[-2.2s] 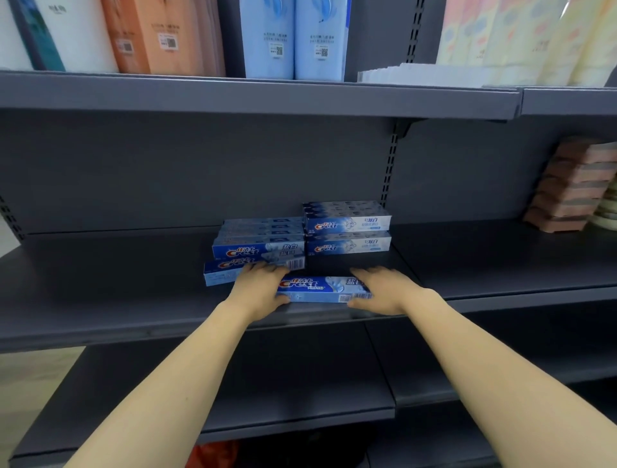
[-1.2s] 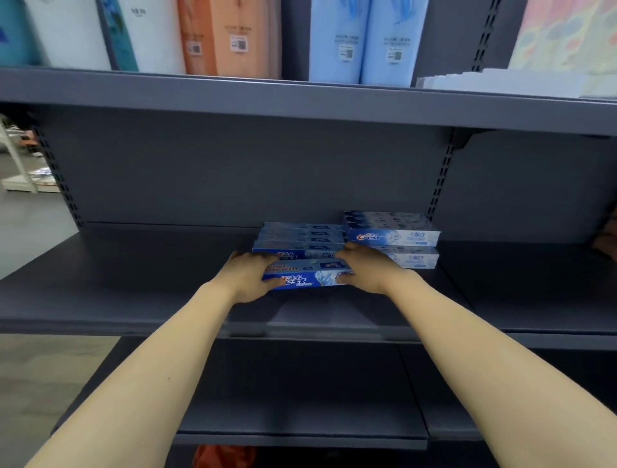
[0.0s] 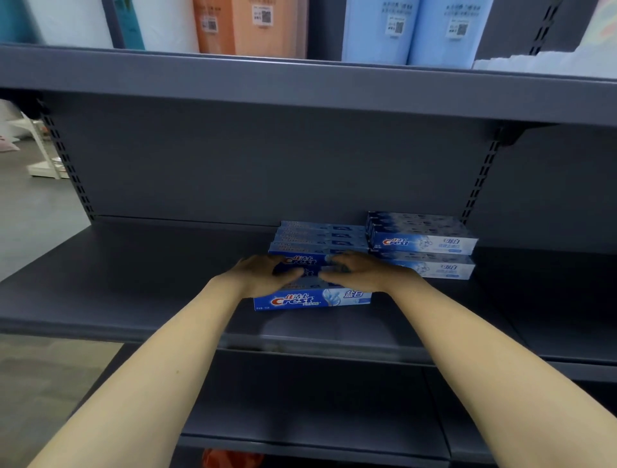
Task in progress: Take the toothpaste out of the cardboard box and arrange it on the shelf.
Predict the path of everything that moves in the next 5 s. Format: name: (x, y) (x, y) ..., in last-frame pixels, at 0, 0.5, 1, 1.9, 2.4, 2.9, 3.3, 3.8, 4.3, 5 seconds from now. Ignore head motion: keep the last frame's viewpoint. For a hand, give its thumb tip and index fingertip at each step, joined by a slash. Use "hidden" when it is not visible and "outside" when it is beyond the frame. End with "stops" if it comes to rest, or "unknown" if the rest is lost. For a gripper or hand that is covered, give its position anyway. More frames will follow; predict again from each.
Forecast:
blue Crest toothpaste box: (312, 296) (312, 296) (312, 296) (312, 292) (320, 260) stops
blue Crest toothpaste box: (314, 259) (314, 257) (317, 266) (314, 272) hidden hidden hidden (323, 247) stops
left hand: (303, 269)/(292, 268) (282, 263)/(268, 274) (283, 249)/(271, 262) (306, 299)/(300, 259) (309, 242)/(305, 211) (307, 237)/(300, 201) (290, 233)/(295, 214) (291, 226)/(297, 207) (325, 233)/(313, 214) (407, 410)/(391, 394)
right hand: (319, 273)/(326, 264) (358, 265)/(368, 270) (359, 267)/(364, 267) (334, 301)/(327, 257) (338, 246)/(339, 206) (338, 244)/(339, 213) (361, 239)/(349, 223) (359, 228)/(347, 211) (354, 232)/(356, 212) (435, 423)/(437, 399)

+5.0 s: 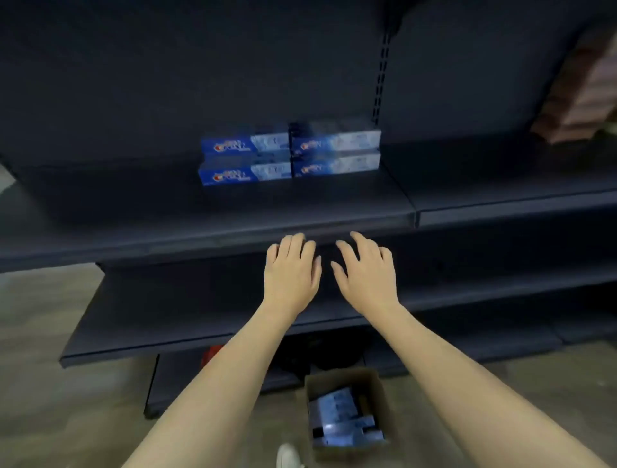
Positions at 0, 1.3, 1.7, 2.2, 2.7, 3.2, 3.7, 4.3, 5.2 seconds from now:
blue Crest toothpaste box: hidden (345, 427) (346, 436) (347, 446) (344, 429) (334, 401) (311, 349) (281, 235) (259, 204)
blue Crest toothpaste box: hidden (345, 421) (343, 427) (345, 433) (342, 406) (342, 380) (346, 324) (338, 217) (276, 186)
left hand: (315, 259)/(307, 255) (344, 431)/(337, 421) (354, 446)/(346, 437) (350, 452)/(344, 440) (339, 428)/(338, 410) (320, 401)/(318, 386) (302, 366)/(296, 342) (268, 246)/(255, 228) (249, 212)/(237, 196)
right hand: (337, 264)/(344, 252) (362, 427)/(362, 418) (356, 429)/(359, 426) (357, 432)/(363, 424) (353, 421)/(366, 406) (357, 399)/(364, 387) (358, 332)/(365, 336) (357, 229)/(356, 230) (290, 183)/(288, 172)

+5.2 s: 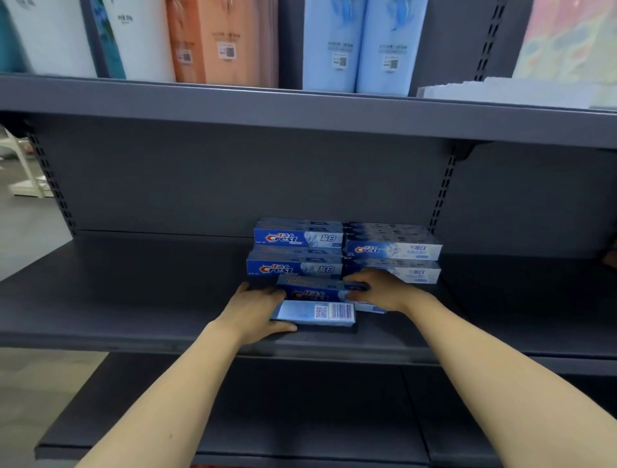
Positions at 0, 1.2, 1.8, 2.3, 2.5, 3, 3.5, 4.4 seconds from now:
blue Crest toothpaste box: (308, 313) (319, 298) (326, 306) (325, 297) (323, 294) (317, 294) (287, 252) (292, 248)
blue Crest toothpaste box: (328, 292) hidden (331, 283) (328, 282) (326, 281) (319, 280) (291, 242) (295, 238)
left hand: (297, 321)/(285, 298) (298, 302)/(301, 271) (299, 299)/(301, 266) (307, 296)/(300, 258) (312, 295)/(307, 261) (309, 295)/(310, 262) (284, 253)/(287, 221) (287, 251)/(286, 223)
right hand: (345, 293)/(342, 278) (341, 313)/(349, 287) (345, 311)/(355, 268) (346, 303)/(354, 266) (344, 302)/(352, 266) (336, 300)/(336, 264) (313, 260)/(315, 225) (311, 256)/(315, 228)

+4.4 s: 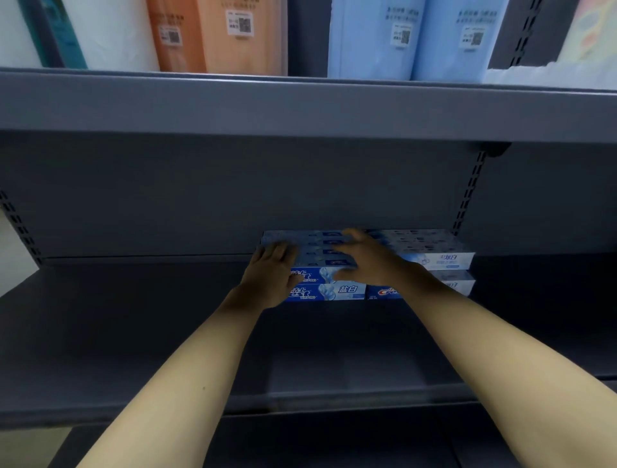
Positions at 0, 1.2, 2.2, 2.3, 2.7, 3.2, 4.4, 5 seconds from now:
left hand: (302, 273)/(298, 238) (423, 414)/(407, 380) outside outside outside outside outside outside
right hand: (332, 277)/(331, 242) (434, 398)/(445, 367) outside outside outside outside outside outside

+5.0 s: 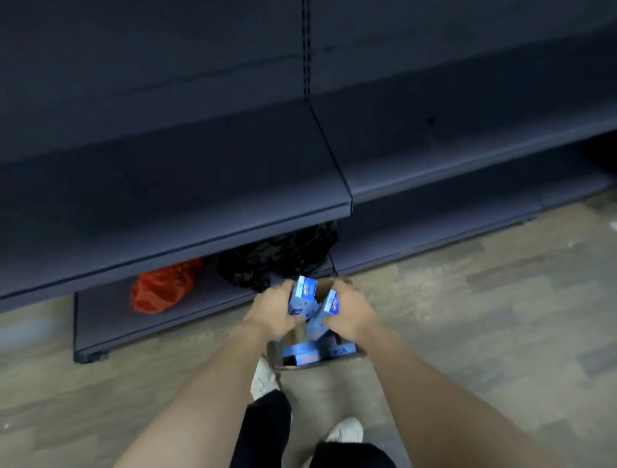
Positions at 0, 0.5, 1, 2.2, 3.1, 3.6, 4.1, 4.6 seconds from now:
blue Crest toothpaste box: (302, 294) (187, 245) hidden outside outside outside outside outside
blue Crest toothpaste box: (323, 316) hidden hidden outside hidden hidden hidden outside
left hand: (303, 315)/(296, 291) (221, 272)/(229, 233) outside outside outside outside outside outside
right hand: (328, 318)/(331, 298) (317, 233)/(341, 221) outside outside outside outside outside outside

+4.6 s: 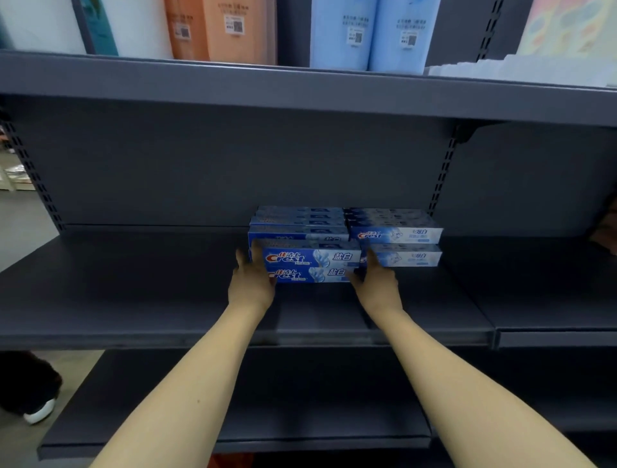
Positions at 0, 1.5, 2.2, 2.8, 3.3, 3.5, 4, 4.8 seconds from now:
left hand: (274, 277)/(254, 238) (354, 357)/(353, 333) outside outside outside outside outside outside
right hand: (348, 269)/(368, 247) (389, 348)/(383, 326) outside outside outside outside outside outside

